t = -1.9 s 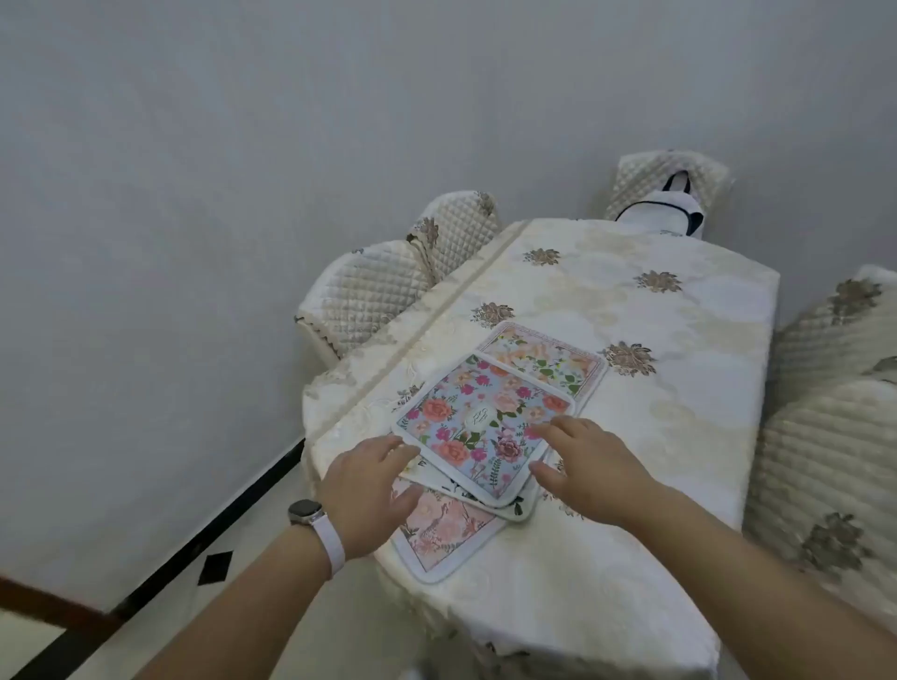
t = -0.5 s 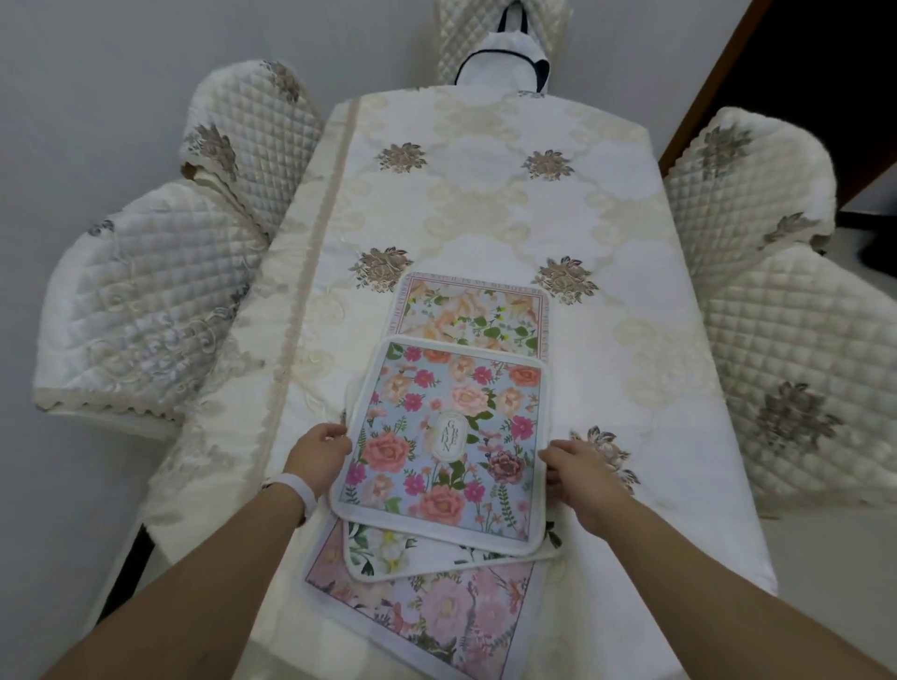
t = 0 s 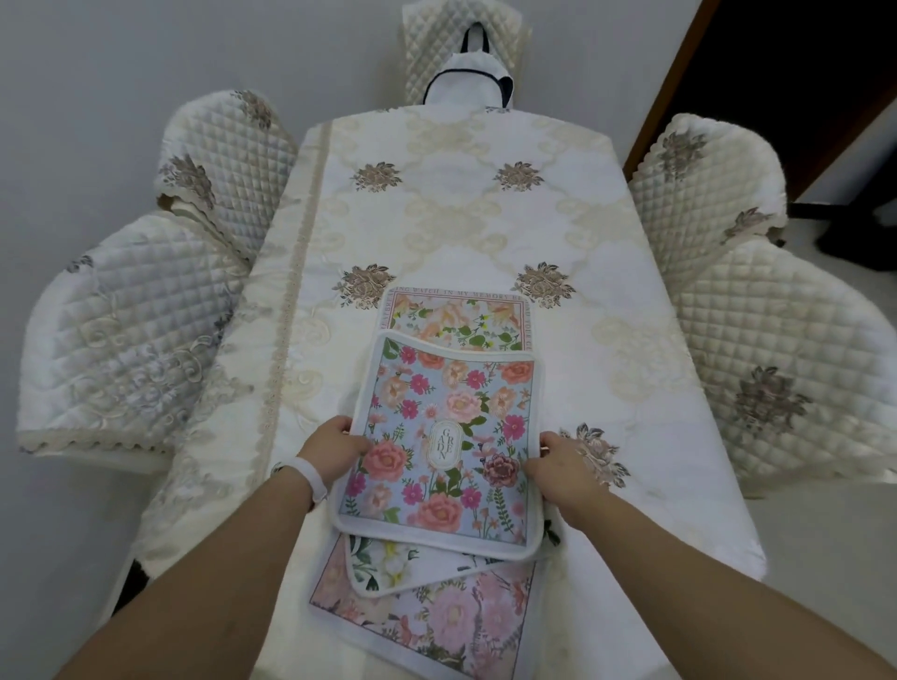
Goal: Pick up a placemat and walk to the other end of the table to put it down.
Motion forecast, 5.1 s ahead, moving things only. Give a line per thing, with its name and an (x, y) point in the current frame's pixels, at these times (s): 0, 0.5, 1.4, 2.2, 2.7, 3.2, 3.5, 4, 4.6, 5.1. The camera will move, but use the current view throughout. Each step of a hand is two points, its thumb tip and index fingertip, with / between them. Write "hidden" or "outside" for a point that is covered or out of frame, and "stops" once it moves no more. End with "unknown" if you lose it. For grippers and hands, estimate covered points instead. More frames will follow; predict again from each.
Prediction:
blue placemat with pink roses: (443, 437) (525, 441) outside outside outside outside outside outside (776, 39) (701, 13)
left hand: (369, 443)/(369, 434) (436, 432)/(445, 409) outside outside outside outside outside (863, 84)/(860, 79) (744, 64)/(736, 61) (688, 45)/(679, 46)
right hand: (528, 462)/(520, 449) (629, 479)/(627, 474) outside outside outside outside outside outside (817, 20)/(817, 11) outside

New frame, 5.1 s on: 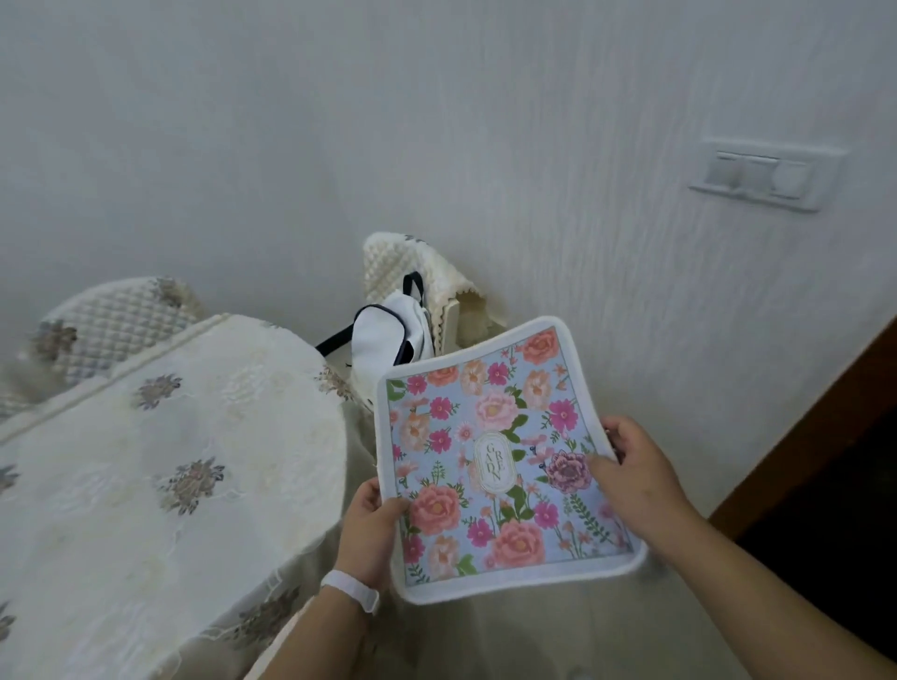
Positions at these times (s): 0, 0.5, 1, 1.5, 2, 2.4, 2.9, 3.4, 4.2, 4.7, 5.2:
blue placemat with pink roses: (498, 461) (412, 428) (338, 372) (264, 385) (246, 413) (237, 418) (256, 413) stops
left hand: (409, 503)/(405, 492) (334, 478)/(331, 471) (273, 418)/(269, 414) (210, 432)/(202, 428) (220, 437)/(204, 435) (216, 429)/(206, 435) (273, 415)/(253, 423) (294, 415)/(264, 438) (309, 399)/(282, 416) (328, 384)/(287, 417) (328, 390)/(294, 416)
right hand: (584, 451)/(582, 436) (474, 384)/(470, 373) (371, 322)/(363, 310) (284, 327)/(276, 318) (252, 340)/(237, 336) (243, 346)/(225, 346) (250, 346)/(235, 346) (293, 351)/(261, 351) (301, 346)/(266, 350) stops

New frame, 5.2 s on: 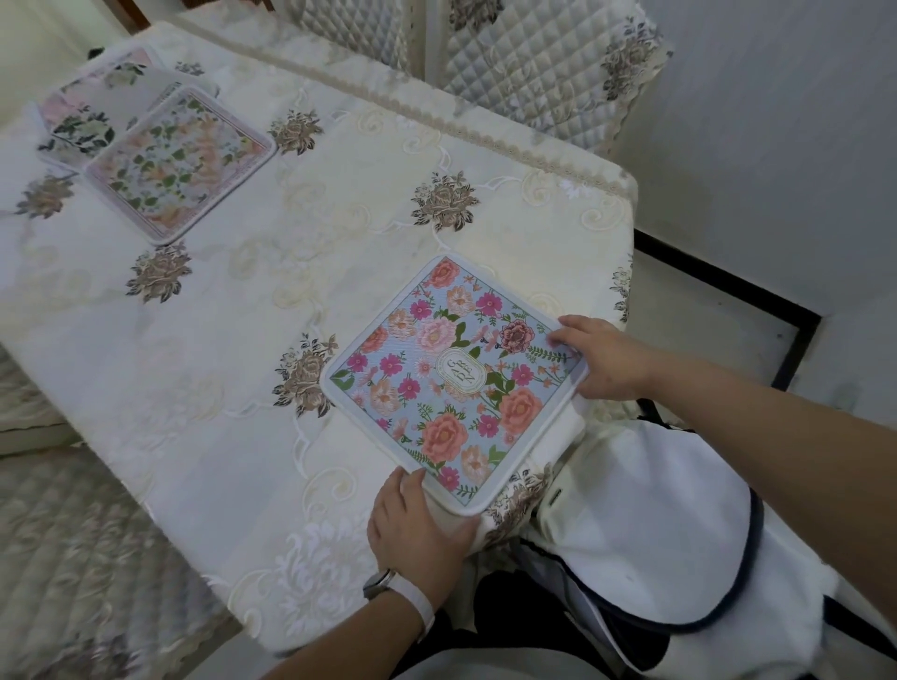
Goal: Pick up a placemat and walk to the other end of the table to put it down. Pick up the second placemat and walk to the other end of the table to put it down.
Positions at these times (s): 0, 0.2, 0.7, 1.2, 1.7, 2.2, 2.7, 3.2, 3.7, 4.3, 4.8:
blue placemat with pink roses: (455, 374) (441, 363) stops
left hand: (481, 523)/(425, 476) (425, 515)/(393, 486) (78, 599)/(81, 563) outside outside outside outside outside outside outside outside
right hand: (580, 390)/(550, 333) (534, 375)/(526, 334) (172, 460)/(179, 416) outside outside outside outside outside outside outside outside

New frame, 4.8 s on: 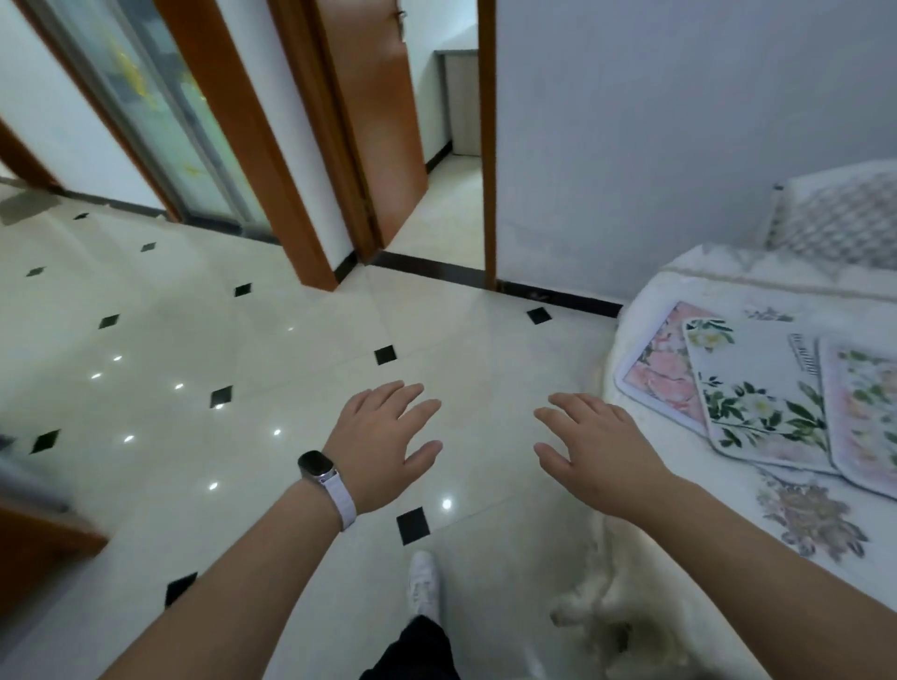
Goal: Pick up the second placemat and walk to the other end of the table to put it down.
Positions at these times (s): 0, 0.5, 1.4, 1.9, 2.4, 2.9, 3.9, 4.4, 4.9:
pink-bordered placemat with peach flowers and green leaves: (869, 418) (869, 418) (869, 418) (869, 418) outside outside outside (874, 459) outside
left hand: (435, 443)/(430, 410) (450, 290)/(460, 275) (671, 261)/(685, 258) (776, 300)/(792, 311) (836, 335)/(860, 338) (875, 354)/outside (880, 327)/outside (843, 338)/(888, 331) (732, 512)/(778, 517)
right hand: (538, 443)/(537, 411) (539, 330)/(553, 317) (741, 309)/(766, 308) (816, 375)/(851, 389) (866, 421)/outside outside outside (810, 466)/(847, 475) outside

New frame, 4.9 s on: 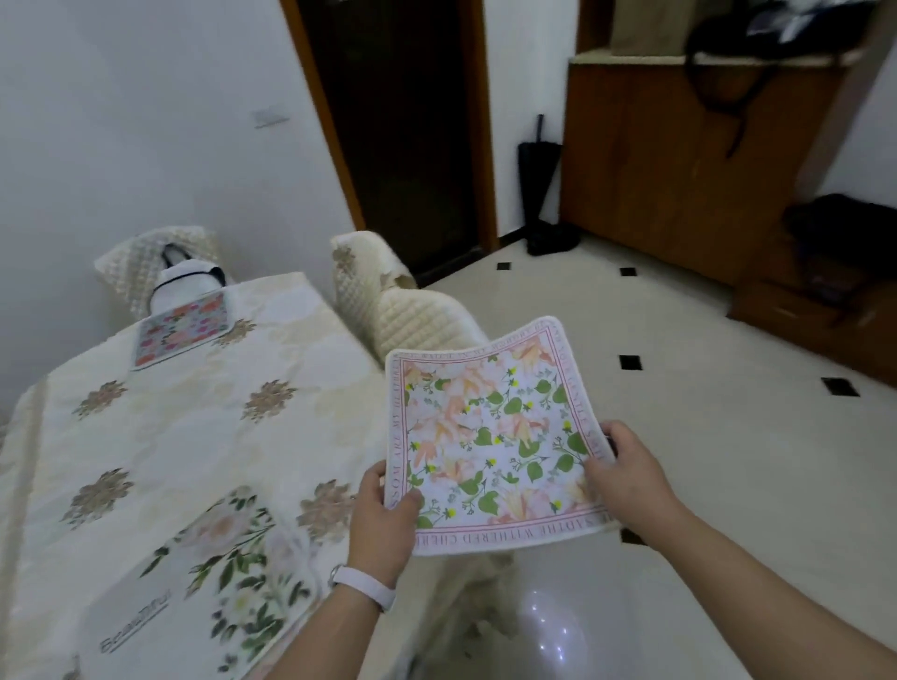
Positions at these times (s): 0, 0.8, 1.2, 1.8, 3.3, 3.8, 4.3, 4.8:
pink-bordered placemat with peach flowers and green leaves: (491, 442) (620, 310) (593, 227) (493, 208) (293, 243) (284, 283) (279, 300) (282, 303)
left hand: (417, 494)/(406, 466) (561, 331)/(557, 312) (541, 244)/(538, 224) (469, 223)/(462, 212) (308, 265)/(302, 263) (313, 302)/(310, 303) (311, 308)/(306, 315) (326, 290)/(311, 304)
right hand: (595, 461)/(582, 438) (707, 331)/(700, 315) (657, 235)/(652, 224) (540, 200)/(534, 193) (314, 222)/(306, 218) (290, 269)/(285, 266) (294, 283)/(288, 285) (319, 293)/(308, 294)

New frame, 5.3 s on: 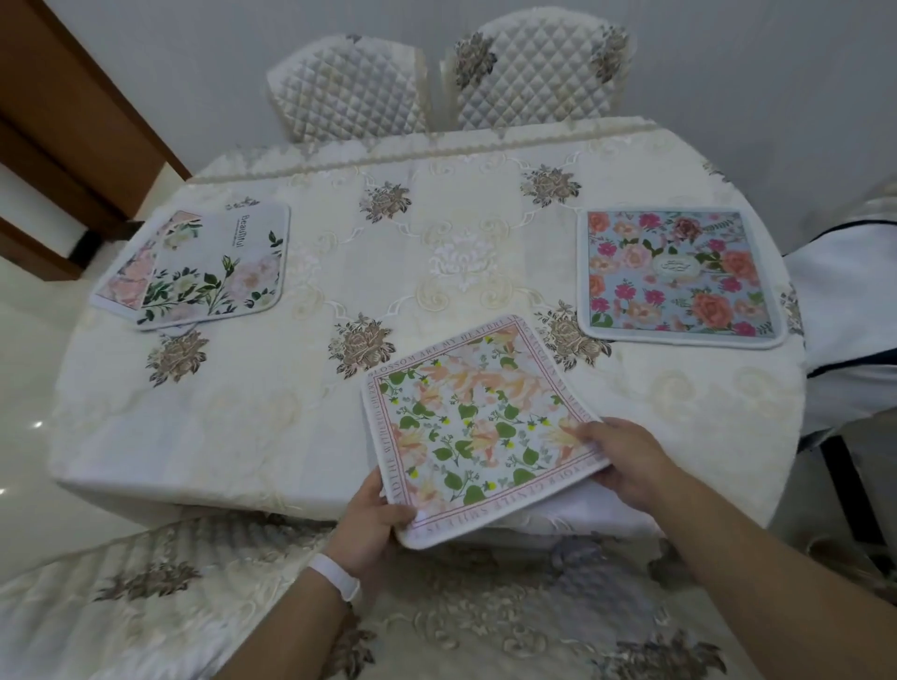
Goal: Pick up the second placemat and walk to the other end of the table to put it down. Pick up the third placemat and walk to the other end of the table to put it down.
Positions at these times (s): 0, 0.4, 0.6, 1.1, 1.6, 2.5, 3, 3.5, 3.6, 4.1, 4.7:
pink-bordered placemat with peach flowers and green leaves: (479, 423) (519, 399) (548, 404) (531, 422) (510, 436) (511, 433) (512, 434) (513, 432) (496, 415) stops
left hand: (422, 517)/(416, 458) (438, 471)/(425, 435) (493, 466)/(459, 425) (457, 478)/(446, 416) (425, 456)/(431, 403) (448, 542)/(416, 468) (442, 546)/(418, 473) (444, 539)/(419, 465) (437, 536)/(416, 467) (251, 601)/(239, 538) outside
right hand: (573, 433)/(571, 429) (601, 446)/(602, 449) (571, 473)/(583, 461) (595, 484)/(600, 471) (616, 503)/(619, 496) (587, 537)/(599, 476) (588, 550)/(600, 482) (587, 546)/(599, 479) (581, 529)/(594, 471) (383, 503)/(377, 461) outside

